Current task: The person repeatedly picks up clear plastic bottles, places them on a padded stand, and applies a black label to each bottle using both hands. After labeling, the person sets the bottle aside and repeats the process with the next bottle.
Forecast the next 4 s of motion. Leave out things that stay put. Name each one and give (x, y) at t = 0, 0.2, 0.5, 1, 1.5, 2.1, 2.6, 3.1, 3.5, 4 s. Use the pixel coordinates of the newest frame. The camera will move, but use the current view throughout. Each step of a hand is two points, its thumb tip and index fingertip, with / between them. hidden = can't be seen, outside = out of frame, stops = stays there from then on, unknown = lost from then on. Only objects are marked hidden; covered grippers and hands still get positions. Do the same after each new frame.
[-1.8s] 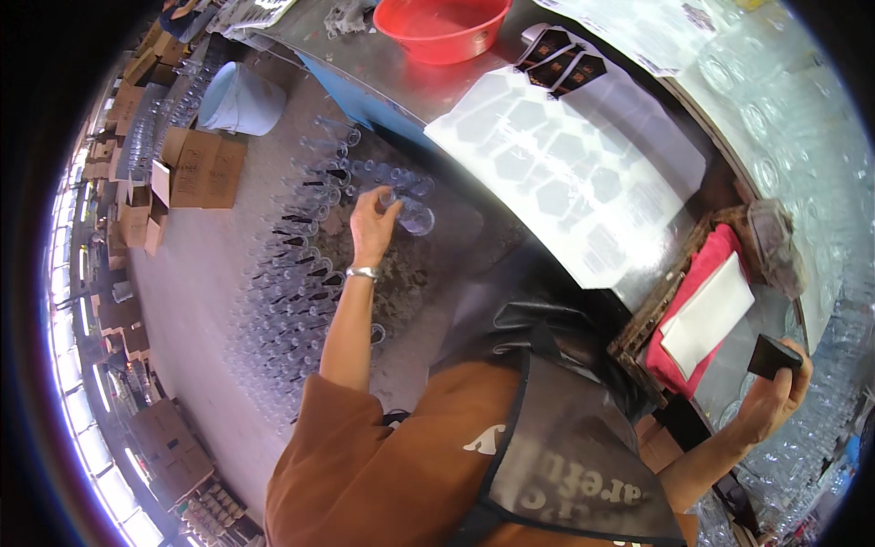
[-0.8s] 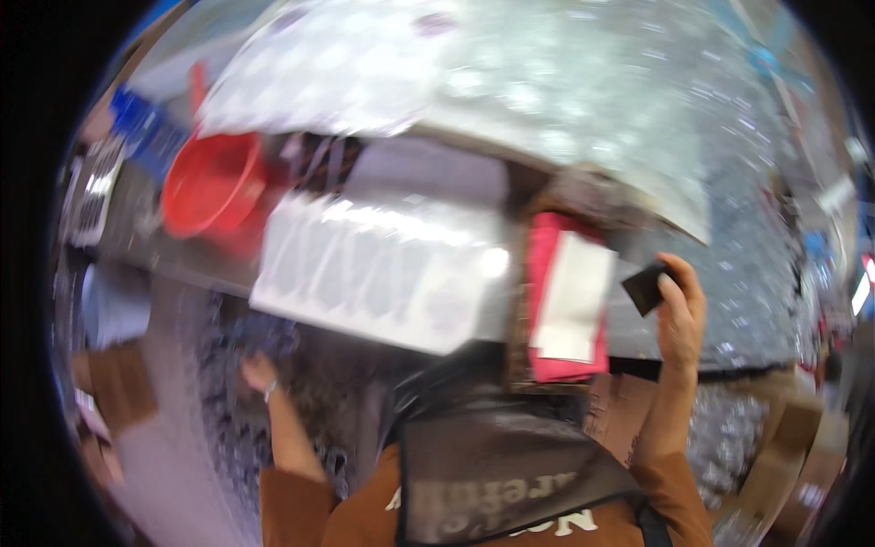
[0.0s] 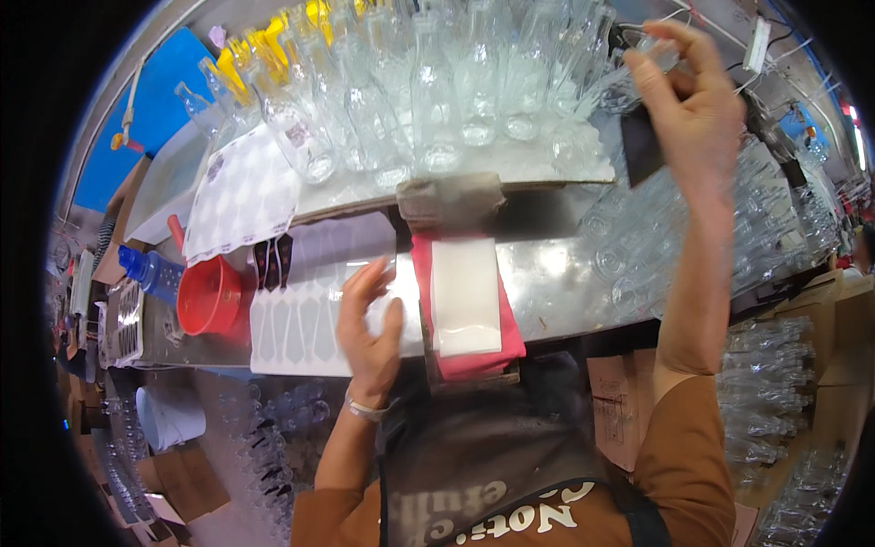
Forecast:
clear bottle: (618, 88) (520, 250) (464, 256) (463, 258) stops
black scraper card: (641, 145) (575, 200) (526, 279) (515, 353) (557, 346) (563, 334) (565, 334) (570, 331) (563, 330) (524, 283)
black tie-shaped label: (283, 260) (283, 260) (283, 260) (283, 260) (282, 251) (286, 324) (300, 328) (322, 371) (471, 245) (465, 273)
left hand: (395, 301)/(378, 258) (513, 313)/(462, 211) (468, 268)/(448, 235) (465, 284)/(437, 244) (326, 280)/(290, 266) (339, 327)/(315, 301) (350, 359)/(323, 327) (324, 371)/(328, 358) (451, 275)/(471, 252) (459, 282)/(454, 251)
right hand: (627, 62)/(641, 41) (500, 112)/(519, 86) (489, 219)/(496, 200) (493, 316)/(492, 267) (539, 294)/(528, 276) (551, 282)/(542, 269) (552, 282)/(544, 271) (556, 280)/(547, 273) (549, 276)/(540, 267) (494, 221)/(485, 222)

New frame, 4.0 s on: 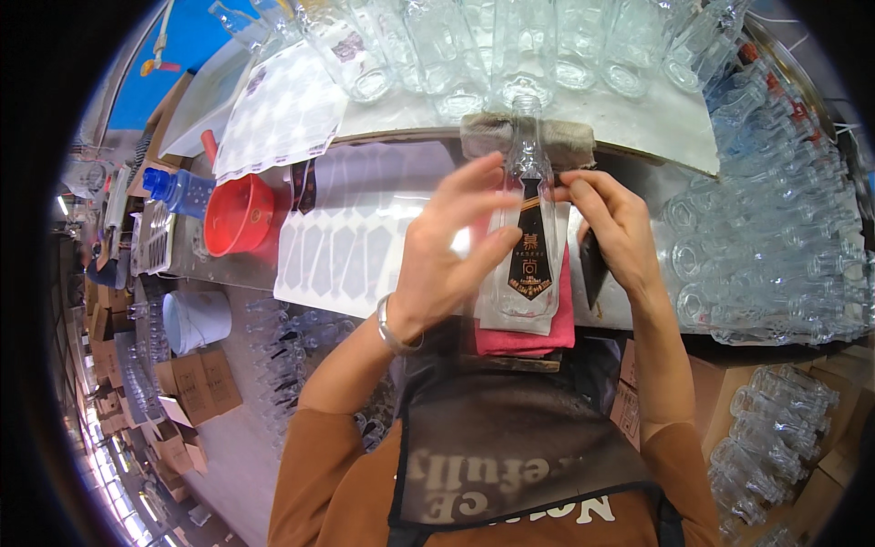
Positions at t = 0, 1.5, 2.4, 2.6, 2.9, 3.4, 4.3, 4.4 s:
black scraper card: (592, 267) (580, 332) (577, 331) (603, 297) (581, 253) (572, 248) (588, 149) (575, 152)
left hand: (519, 253)/(520, 215) (516, 296)/(487, 216) (516, 271)/(498, 207) (510, 259)/(492, 203) (508, 180)/(502, 167) (519, 170)/(510, 162) (539, 183)/(513, 161) (539, 184)/(513, 162)
right hand: (575, 186)/(561, 182) (553, 282)/(554, 241) (556, 267)/(550, 240) (583, 223)/(558, 221) (554, 169)/(542, 193) (544, 166)/(541, 202) (595, 150)/(588, 118) (582, 144)/(568, 113)

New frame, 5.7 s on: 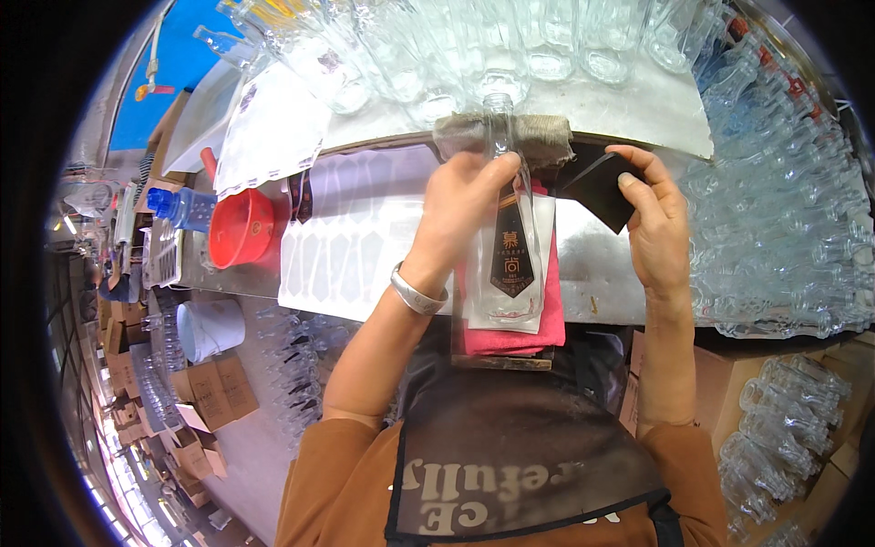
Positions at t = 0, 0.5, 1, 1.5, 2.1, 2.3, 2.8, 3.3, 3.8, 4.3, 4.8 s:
black scraper card: (602, 189) (572, 249) (563, 247) (579, 182) (533, 161) (549, 176) (545, 293) (508, 267) (531, 326) (554, 164) (577, 148)
left hand: (509, 157)/(501, 172) (489, 161)/(504, 172) (494, 154)/(501, 170) (493, 173)/(495, 175) (516, 206)/(499, 169) (520, 222)/(483, 164) (509, 318)/(468, 212) (520, 311)/(470, 213) (512, 317)/(465, 214) (510, 320)/(471, 219) (493, 172)/(484, 168)
right hand: (620, 172)/(606, 149) (537, 164)/(530, 188) (532, 168)/(523, 192) (585, 176)/(578, 151) (547, 149)/(525, 119) (536, 177)/(512, 155) (581, 296)/(551, 288) (525, 289)/(504, 268) (551, 325)/(537, 313) (556, 174)/(550, 140) (593, 137)/(592, 100)

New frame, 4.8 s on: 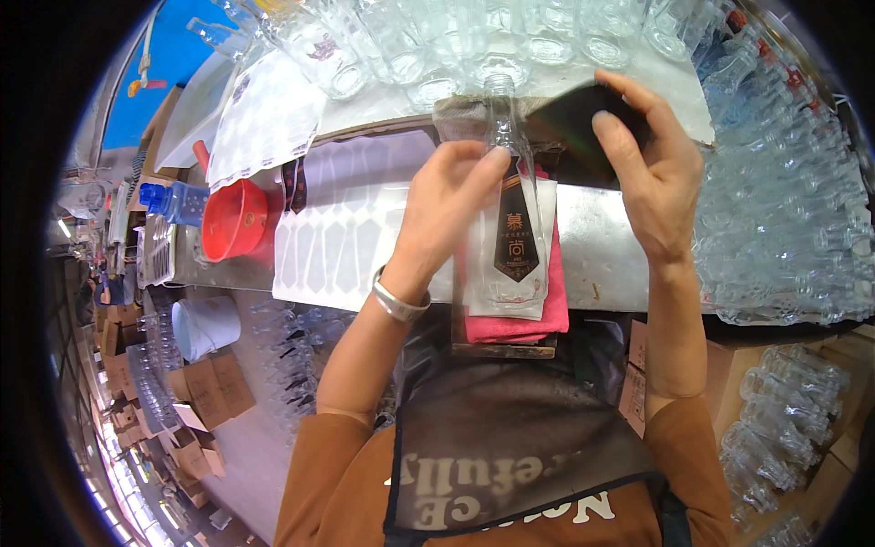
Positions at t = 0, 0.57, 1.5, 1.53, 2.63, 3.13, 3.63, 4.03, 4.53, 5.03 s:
black scraper card: (581, 130) (580, 181) (602, 180) (601, 181) (573, 345) (625, 300) (618, 271) (616, 282) (612, 290) hidden
clear barcode label: (241, 89) (241, 89) (241, 89) (241, 89) (241, 89) (241, 89) (247, 89) (247, 114) (264, 147) (464, 157)
left hand: (495, 155)/(483, 153) (493, 143)/(492, 154) (502, 135)/(506, 151) (499, 136)/(508, 151) (505, 300)/(482, 224) (283, 149)/(244, 137) (281, 88)/(265, 99) (275, 119)/(260, 117) (272, 168)/(264, 148) (468, 240)/(466, 173)
right hand: (597, 119)/(596, 82) (591, 170)/(589, 137) (626, 164)/(610, 137) (626, 168)/(609, 141) (550, 278)/(556, 243) (615, 238)/(614, 217) (613, 207)/(613, 190) (612, 217)/(612, 195) (608, 231)/(608, 203) (535, 300)/(546, 237)

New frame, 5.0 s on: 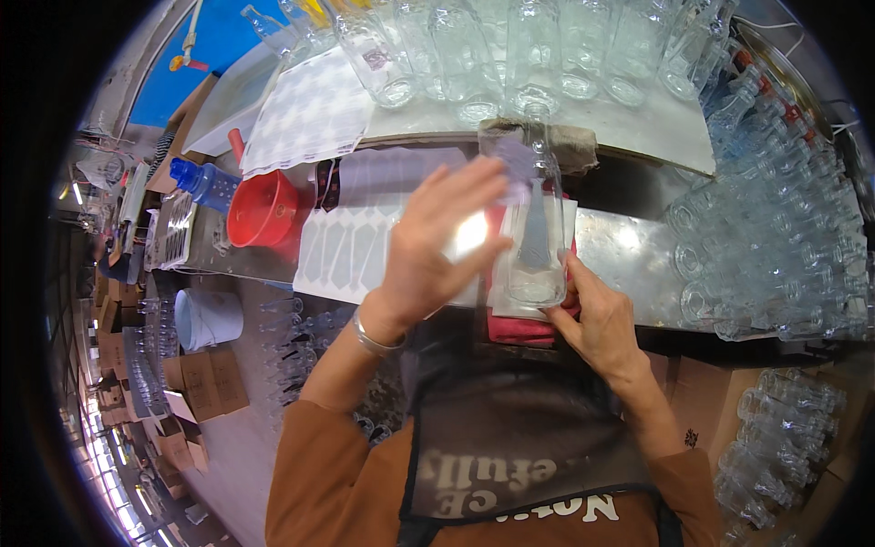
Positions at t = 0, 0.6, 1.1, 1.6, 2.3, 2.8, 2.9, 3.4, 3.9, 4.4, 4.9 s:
clear bottle: (536, 223) (538, 216) (538, 218) (537, 221) (538, 219) (534, 221) (541, 221) (535, 215) (534, 214) (541, 220) (406, 293)
black scraper card: hidden hidden (584, 293) (590, 293) (575, 185) (518, 234) (530, 164) (548, 191) (565, 219) (584, 181) (631, 309)
clear barcode label: (511, 167) (535, 231) (538, 228) (537, 231) (540, 232) (549, 230) (551, 230) (533, 222) (533, 234) (542, 229) hidden
left hand: (502, 242)/(508, 182) (532, 258)/(538, 201) (528, 246)/(531, 194) (534, 251)/(534, 198) (535, 272)/(514, 185) (544, 306)/(478, 209) (548, 304)/(482, 206) (524, 311)/(473, 217) (504, 309)/(474, 220) (560, 127)/(527, 104) (337, 230)/(343, 176)
right hand: (551, 308)/(566, 251) (551, 307)/(567, 247) (562, 235)/(558, 215) (573, 231)/(563, 215) (579, 185)/(566, 149) (523, 227)/(512, 212) (542, 162)/(535, 150) (540, 271)/(531, 261) (570, 216)/(569, 192) (597, 187)/(595, 171) (641, 313)/(643, 292)

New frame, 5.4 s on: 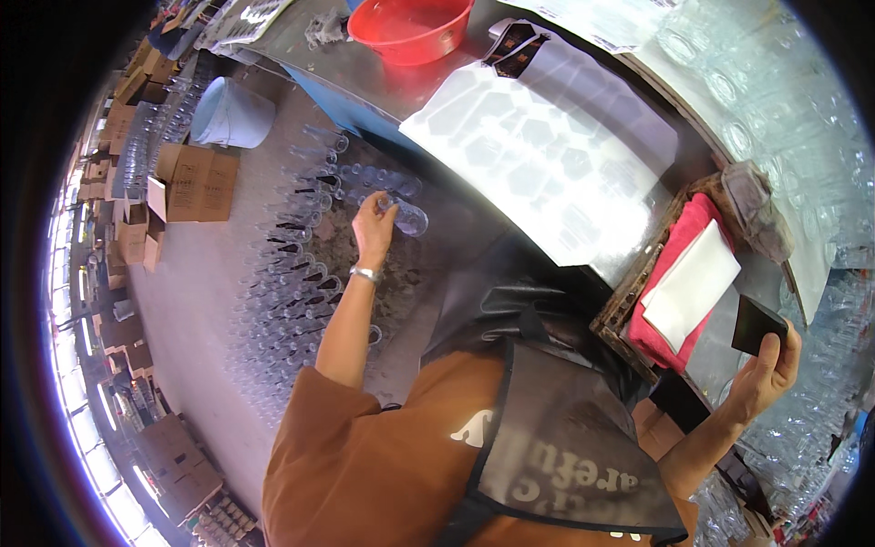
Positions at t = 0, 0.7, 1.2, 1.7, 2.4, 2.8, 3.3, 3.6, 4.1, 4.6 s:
clear bottle: hidden hidden hidden hidden (788, 278) (714, 248) (710, 251) (716, 256) (705, 264) (710, 268)
black scraper card: (757, 327) (741, 332) (725, 343) (862, 383) (831, 322) (710, 350) (678, 387) (671, 384) (664, 387) (683, 396)
left hand: (395, 206)/(384, 194) (414, 188)/(406, 180) (411, 198)/(391, 187) (348, 128)/(335, 112) (734, 328)/(791, 239) (716, 286)/(711, 216) (693, 294)/(696, 237) (700, 303)/(711, 234) (646, 228)/(661, 163) (524, 227)/(518, 172)
right hand: (768, 337)/(773, 321) (750, 335)/(756, 324) (733, 345)/(740, 332) unknown

